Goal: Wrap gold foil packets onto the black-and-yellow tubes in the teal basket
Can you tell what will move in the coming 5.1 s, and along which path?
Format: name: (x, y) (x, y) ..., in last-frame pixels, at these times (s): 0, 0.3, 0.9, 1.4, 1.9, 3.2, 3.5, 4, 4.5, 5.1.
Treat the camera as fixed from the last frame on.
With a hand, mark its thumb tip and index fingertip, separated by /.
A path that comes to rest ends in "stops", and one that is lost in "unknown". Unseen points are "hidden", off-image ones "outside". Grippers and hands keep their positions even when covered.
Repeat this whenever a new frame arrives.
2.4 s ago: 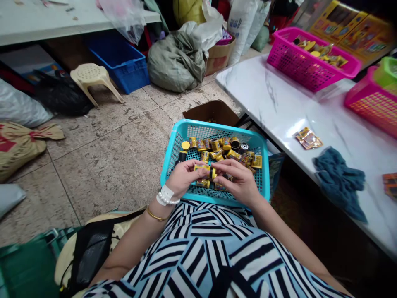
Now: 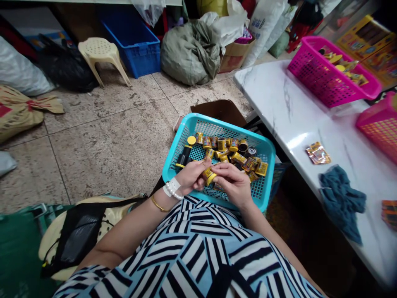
black tube with yellow cap: (210, 175) (212, 176) (215, 166) (212, 167) (213, 166) (216, 169) (215, 168) (214, 169) (219, 163) hidden
gold foil sleeve: (208, 174) (210, 174) (213, 168) (211, 167) (211, 165) (214, 168) (213, 167) (213, 168) (218, 163) hidden
black tube with yellow cap: (182, 161) (182, 161) (182, 161) (182, 161) (182, 161) (182, 161) (182, 161) (182, 161) (182, 161) (194, 160)
left hand: (213, 158)/(212, 172) (217, 163)/(211, 176) (215, 165)/(212, 161) (219, 171)/(216, 163) (218, 171)/(217, 162) (217, 166)/(215, 164) (219, 170)/(215, 166) (220, 168)/(214, 173) (222, 171)/(214, 180) (188, 143)/(187, 145)
right hand: (213, 179)/(212, 171) (214, 178)/(213, 172) (351, 186)/(349, 189) (247, 177)/(247, 166) (219, 174)/(219, 165) (218, 175)/(220, 165) (216, 173)/(215, 169) (220, 175)/(219, 168) (221, 174)/(219, 165) (178, 162)/(183, 159)

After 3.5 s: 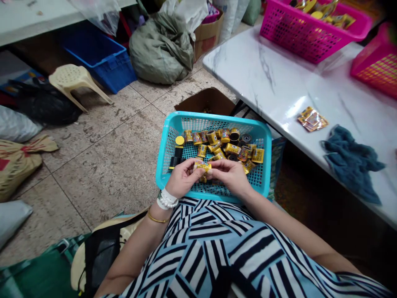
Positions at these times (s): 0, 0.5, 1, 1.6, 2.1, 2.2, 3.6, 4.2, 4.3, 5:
black tube with yellow cap: (174, 162) (174, 162) (174, 162) (185, 162) (194, 161) (206, 164) hidden hidden hidden hidden
gold foil sleeve: hidden hidden hidden hidden hidden hidden (202, 174) (202, 167) (202, 167) (183, 158)
left hand: (208, 169)/(205, 165) (207, 167)/(205, 173) (210, 170)/(207, 179) (165, 152)/(168, 153) (186, 157)/(181, 152) (195, 163)/(191, 158) (201, 169)/(202, 174) (195, 167)/(201, 168) (198, 167)/(202, 166) (180, 159)/(178, 162)
right hand: (207, 172)/(207, 167) (211, 174)/(208, 167) (213, 171)/(208, 163) (169, 170)/(174, 165) (190, 169)/(192, 155) (205, 167)/(205, 156) (201, 165)/(205, 169) (206, 158)/(211, 171) (206, 160)/(210, 172) (190, 165)/(185, 162)

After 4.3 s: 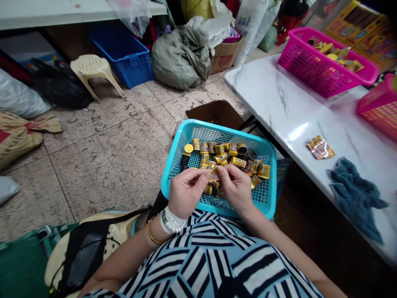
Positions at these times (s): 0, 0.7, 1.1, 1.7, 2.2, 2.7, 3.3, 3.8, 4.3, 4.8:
black tube with yellow cap: hidden hidden hidden (232, 169) (224, 171) (222, 174) (222, 174) (225, 176) (210, 179) (213, 176)
gold foil sleeve: (213, 175) (196, 163) (203, 167) (209, 171) (209, 171) (208, 171) (211, 173) (213, 173) (207, 178) (212, 175)
left hand: (211, 174)/(214, 174) (194, 163)/(190, 166) (203, 166)/(201, 168) (207, 169)/(205, 169) (210, 171)/(206, 173) (205, 168)/(204, 171) (211, 171)/(208, 175) (212, 172)/(208, 166) (219, 182)/(216, 176) (215, 177)/(215, 171)
right hand: (218, 168)/(219, 181) (201, 171)/(196, 167) (202, 184)/(197, 180) (230, 174)/(229, 163) (221, 174)/(224, 165) (216, 181)/(223, 169) (218, 180)/(222, 165) (222, 182)/(224, 166) (215, 192)/(216, 179) (219, 187)/(221, 177)

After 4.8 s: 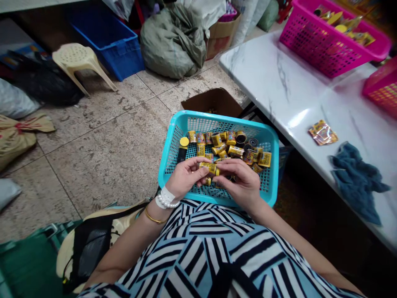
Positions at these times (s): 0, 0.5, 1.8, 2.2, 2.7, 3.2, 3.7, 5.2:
left hand: (212, 170)/(212, 163) (211, 165)/(211, 166) (210, 165)/(211, 159) (213, 170)/(209, 164) (217, 174)/(216, 163) (212, 164)/(208, 173) (210, 165)/(206, 174) (175, 147)/(178, 151)
right hand: (216, 179)/(218, 169) (215, 176)/(218, 166) (336, 173)/(346, 164) (216, 173)/(214, 163) (216, 171)/(218, 167) (218, 168)/(214, 171) (213, 175)/(211, 167) (270, 154)/(266, 144)

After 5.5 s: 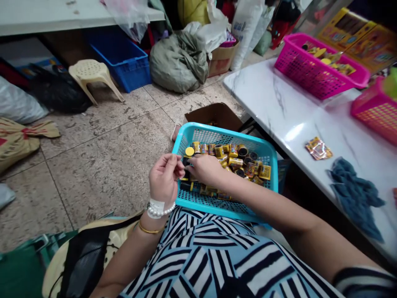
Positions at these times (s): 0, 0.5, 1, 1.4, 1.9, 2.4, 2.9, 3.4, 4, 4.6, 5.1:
black tube with yellow cap: (187, 162) (190, 166) (210, 181) (222, 193) stops
gold foil sleeve: hidden hidden hidden hidden (313, 139) (334, 135) (319, 142) (338, 139) (216, 175) (206, 169) (208, 172)
left hand: (179, 156)/(180, 160) (190, 161)/(190, 164) (225, 191)/(225, 178) (222, 186)/(223, 177) (223, 187)/(222, 178) (222, 185)/(221, 177) (218, 183)/(217, 177) (219, 179)/(218, 177) (211, 175)/(212, 178) (207, 173)/(205, 180) (208, 171)/(203, 177)
right hand: (186, 165)/(191, 165) (193, 168)/(196, 164) (224, 181)/(220, 173) (321, 137)/(321, 133) (316, 139)/(314, 135) (337, 134)/(351, 127) (327, 141)/(320, 141) (332, 138)/(320, 150) (221, 173)/(222, 184) (212, 173)/(211, 174) (232, 195)/(224, 189)

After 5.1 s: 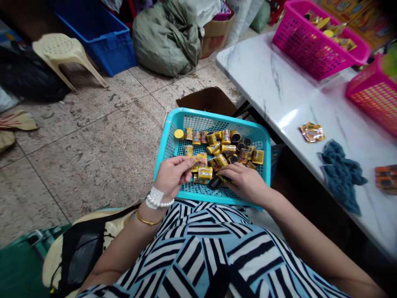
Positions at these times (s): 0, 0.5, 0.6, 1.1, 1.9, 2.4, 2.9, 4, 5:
black tube with yellow cap: (215, 182) (218, 182) (222, 176) (212, 164) (210, 170) (207, 169) (205, 162) (209, 167) (208, 165)
gold foil sleeve: (200, 161) (200, 160) (200, 161) (199, 161) (202, 166) (202, 169) (203, 162) (207, 166) (206, 165)
left hand: (199, 159)/(195, 166) (198, 158)/(192, 163) (199, 159)/(193, 163) (198, 160)/(196, 163) (205, 163)/(205, 162) (204, 162)/(204, 169) (197, 155)/(204, 160) (211, 168)/(209, 165) (206, 162)/(207, 158)
right hand: (225, 182)/(217, 177) (223, 186)/(218, 177) (224, 181)/(220, 171) (218, 168)/(213, 159) (213, 177)/(211, 165) (210, 179)/(206, 161) (216, 171)/(212, 160) (217, 175)/(217, 164) (213, 173)/(214, 162)

